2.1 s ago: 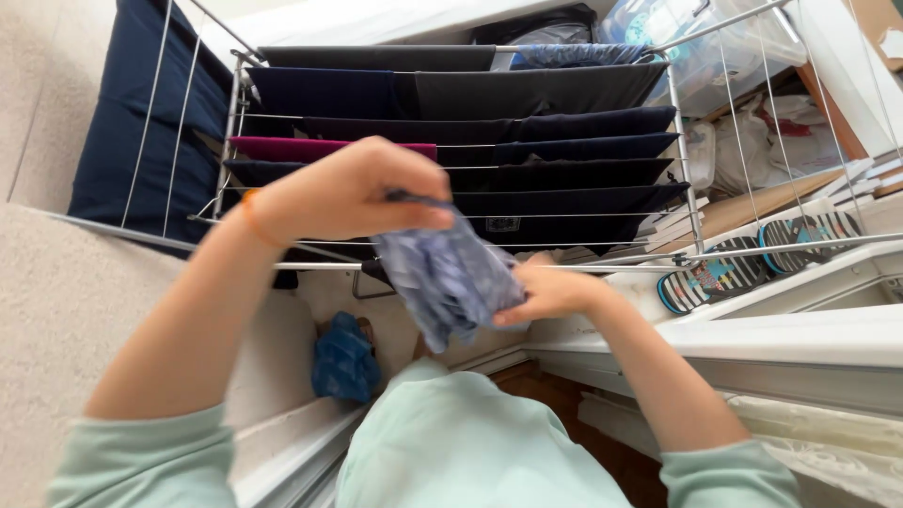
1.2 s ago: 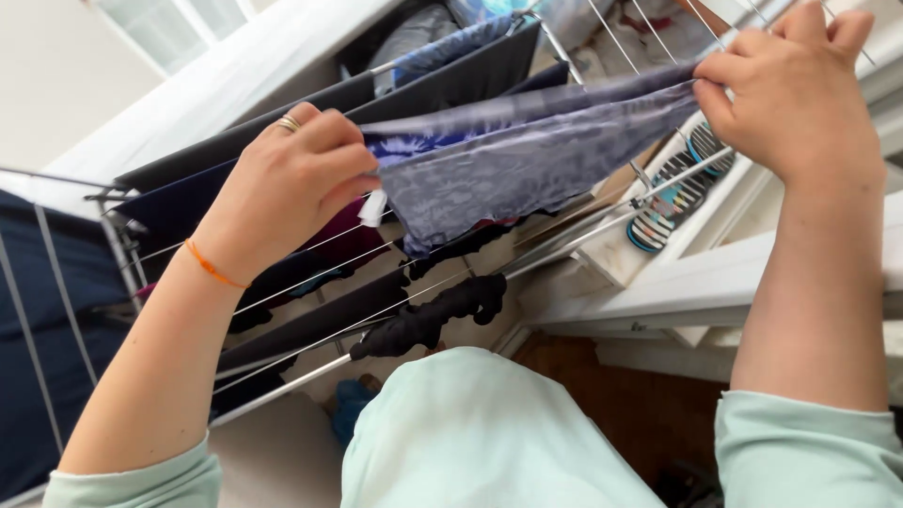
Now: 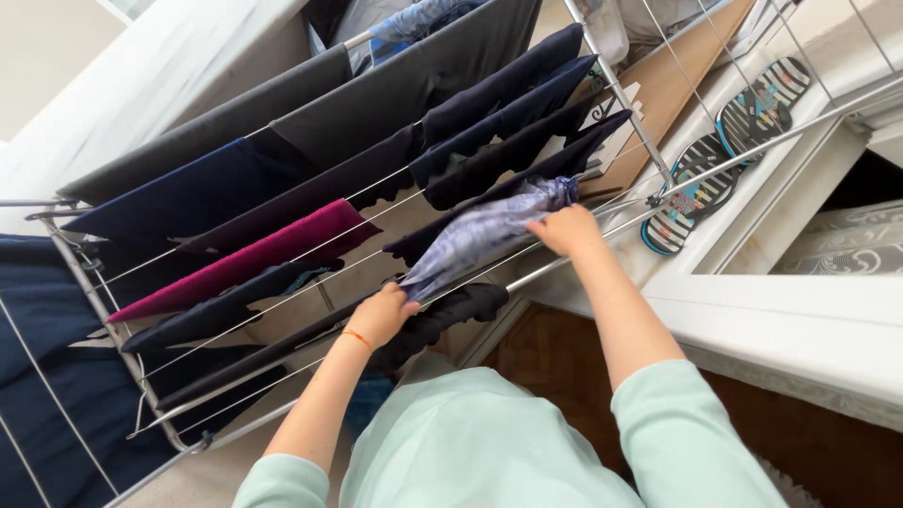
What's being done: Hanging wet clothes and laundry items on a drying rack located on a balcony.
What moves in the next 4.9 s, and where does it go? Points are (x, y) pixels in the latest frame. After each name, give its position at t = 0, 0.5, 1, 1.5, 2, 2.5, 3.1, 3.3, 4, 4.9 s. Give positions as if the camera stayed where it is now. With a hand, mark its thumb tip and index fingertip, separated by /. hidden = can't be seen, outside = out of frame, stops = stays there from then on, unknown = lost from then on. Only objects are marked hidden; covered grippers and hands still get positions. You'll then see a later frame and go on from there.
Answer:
purple patterned underwear: (483, 237) (484, 260) (492, 240) (491, 253) (489, 252) (483, 237) (501, 233) (504, 226) (510, 229) (495, 203)
left hand: (419, 307)/(406, 307) (420, 293)/(409, 314) (404, 297)/(408, 290) (400, 306)/(405, 298) (394, 304)/(398, 300) (376, 301)/(370, 300) (409, 309)/(399, 305) (413, 304)/(403, 301) (407, 283)/(404, 279) (430, 279)/(435, 257)
right hand: (527, 227)/(545, 230) (531, 227)/(564, 227) (567, 185)/(592, 190) (568, 229)/(586, 215) (579, 207)/(585, 187) (579, 175)/(560, 177) (587, 164)/(578, 164) (585, 174)/(581, 170) (617, 168)/(607, 175) (553, 200)/(561, 169)

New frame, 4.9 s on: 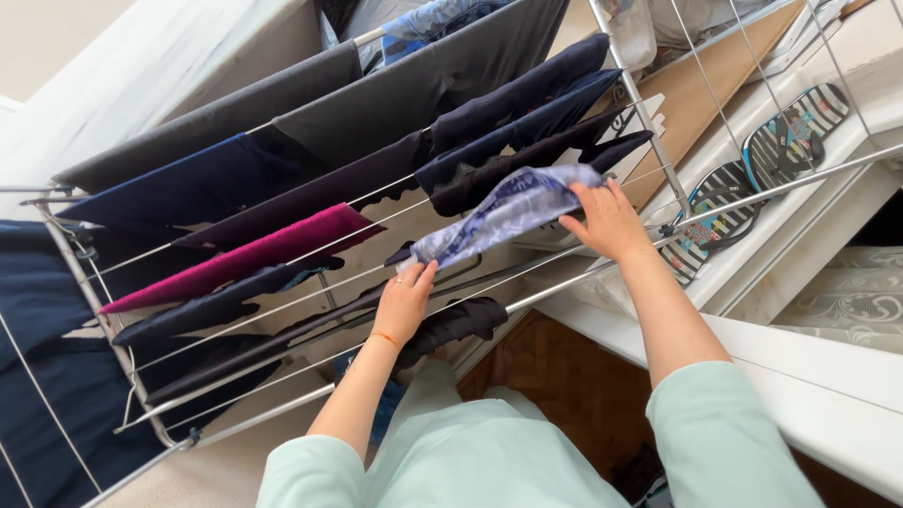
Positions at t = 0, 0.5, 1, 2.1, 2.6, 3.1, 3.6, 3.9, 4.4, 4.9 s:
purple patterned underwear: (501, 214) (509, 237) (561, 212) hidden hidden hidden hidden hidden hidden hidden
left hand: (428, 288)/(434, 265) (432, 285)/(422, 250) (481, 286)/(474, 250) outside outside outside outside outside outside outside
right hand: (561, 216)/(573, 184) (583, 220)/(590, 202) (610, 218)/(640, 178) outside outside outside outside outside outside outside

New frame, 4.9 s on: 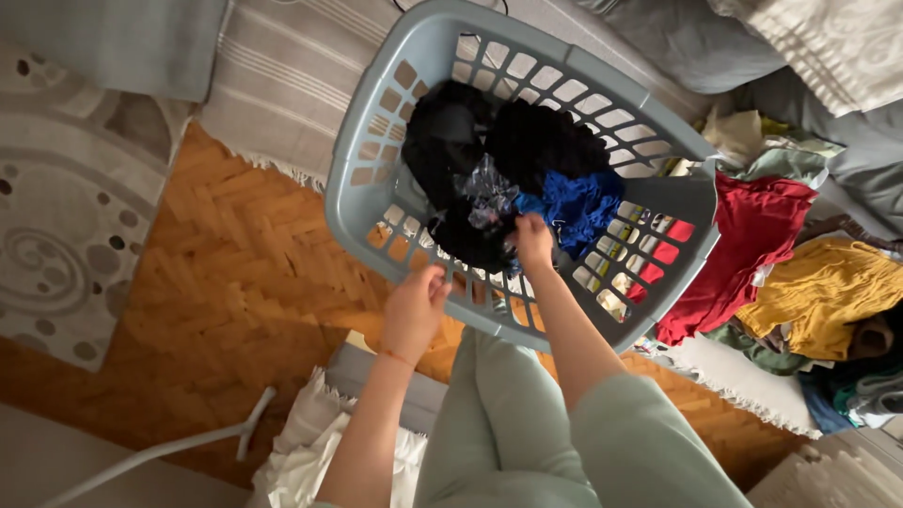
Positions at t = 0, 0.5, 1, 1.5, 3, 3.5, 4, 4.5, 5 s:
large black underwear: (547, 144) (547, 144) (547, 144) (546, 144) outside outside outside outside outside
bright blue printed underwear: (581, 206) (582, 197) (568, 210) (493, 171) outside outside outside outside outside
small black garment with white tag: (473, 240) (482, 243) (454, 234) (402, 231) (457, 448) outside outside outside outside
left hand: (448, 286)/(441, 272) (508, 259)/(479, 254) (539, 262)/(538, 209) (464, 235)/(441, 231) unknown
right hand: (517, 219)/(515, 222) (551, 236)/(558, 226) (546, 258)/(553, 251) (540, 182)/(553, 161) (540, 400)/(636, 301) outside outside outside outside

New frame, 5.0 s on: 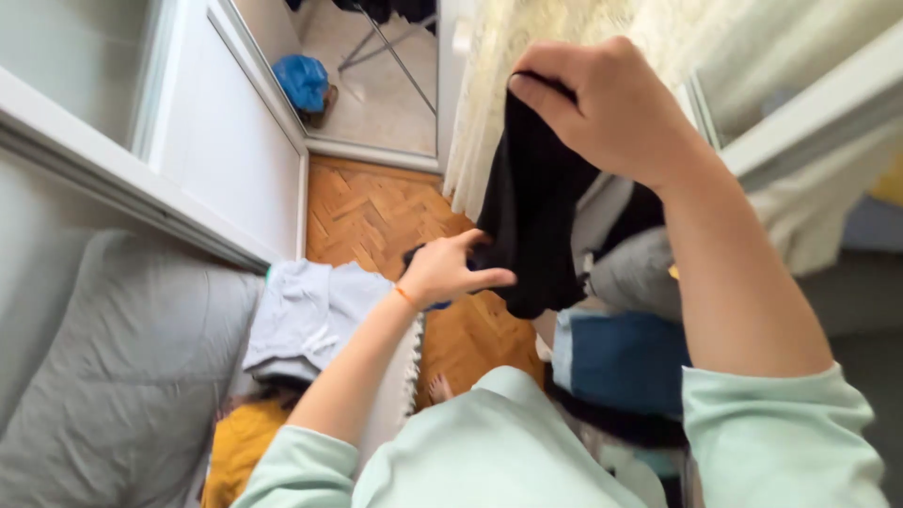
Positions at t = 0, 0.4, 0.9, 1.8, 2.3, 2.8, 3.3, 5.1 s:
large black underwear: (536, 205) (469, 50) outside outside outside outside outside outside
bright blue printed underwear: (430, 282) (421, 169) (207, 30) outside outside outside outside hidden
small black garment with white tag: (391, 306) (384, 177) (251, 80) outside outside outside outside hidden
left hand: (507, 283)/(481, 249) (361, 91)/(363, 94) (247, 26)/(249, 30) outside outside outside outside unknown
right hand: (519, 86)/(521, 81) outside outside outside (381, 2)/(381, 16) outside outside outside

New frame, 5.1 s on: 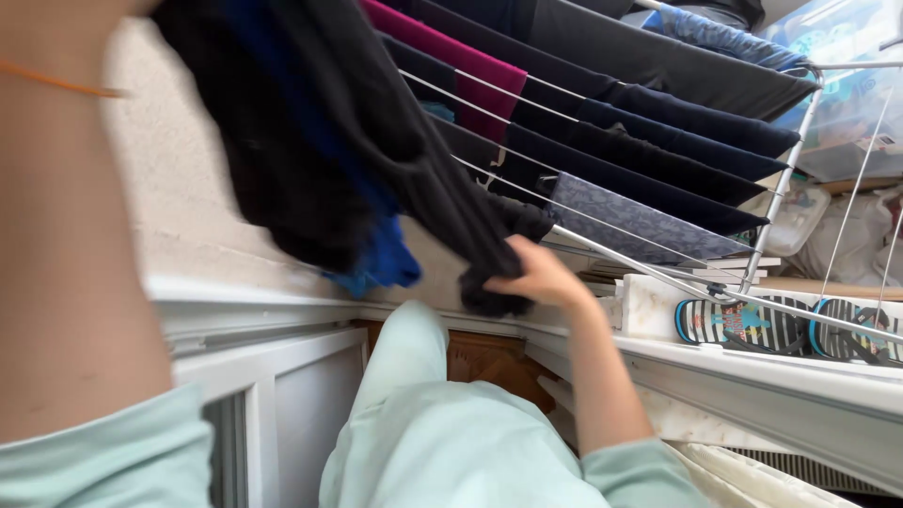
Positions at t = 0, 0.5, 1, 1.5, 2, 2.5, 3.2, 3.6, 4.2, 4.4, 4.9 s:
large black underwear: (402, 148) (481, 105) (494, 123) (513, 154) (539, 146) (518, 113) (476, 189) (504, 140) (467, 203) (465, 206) (461, 188)
bright blue printed underwear: hidden (373, 8) outside (484, 42) (495, 109) (369, 48) (329, 91) (374, 77) (374, 111) stops
small black garment with white tag: hidden (327, 0) outside (442, 45) (464, 116) (341, 53) (280, 105) (361, 82) (354, 101) (353, 102) (350, 108)
right hand: (493, 287)/(496, 255) (584, 221)/(612, 209) (508, 204)/(509, 220) (513, 207)/(529, 183) (522, 138)/(537, 94) (720, 156)/(720, 148) (663, 240)/(643, 232) (644, 170)/(639, 154) (541, 216)/(555, 245) (541, 213)/(554, 241) (533, 193)/(544, 195)

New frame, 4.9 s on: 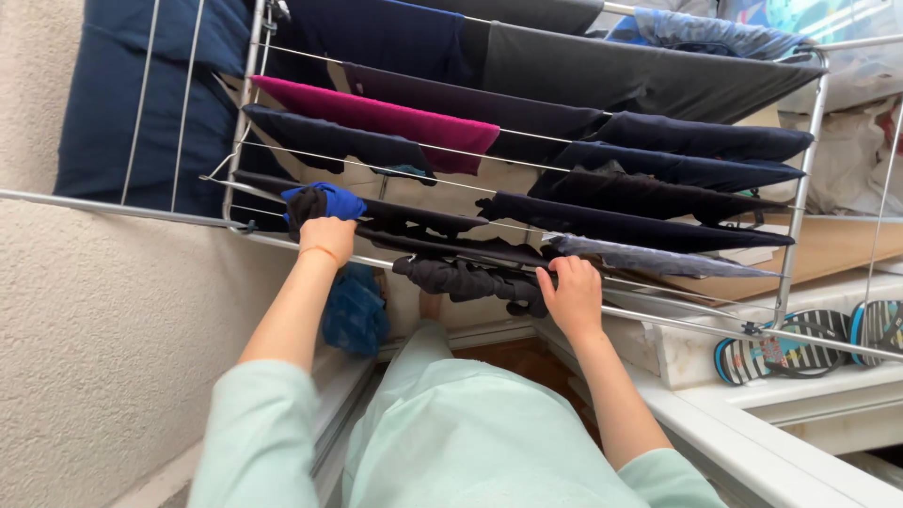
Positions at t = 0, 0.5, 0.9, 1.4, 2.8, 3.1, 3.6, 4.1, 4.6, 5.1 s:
bright blue printed underwear: (332, 202) (311, 219) (303, 305) (260, 298) (190, 135) (207, 130) (144, 187) (160, 190) (136, 160) (156, 118)
small black garment with white tag: (306, 206) (269, 271) (226, 379) (79, 436) (117, 330) (108, 286) (82, 302) (41, 277) (9, 305) (60, 202)
left hand: (345, 232)/(351, 233) (293, 170)/(286, 170) (198, 270)/(180, 258) (136, 311)/(123, 274) (27, 243)/(30, 237) outside outside outside outside outside
right hand: (539, 271)/(552, 270) (479, 241)/(486, 235) (322, 281)/(319, 236) (327, 221)/(324, 189) outside outside outside (232, 184)/(205, 161) (258, 42)/(237, 31) (244, 186)/(210, 124)

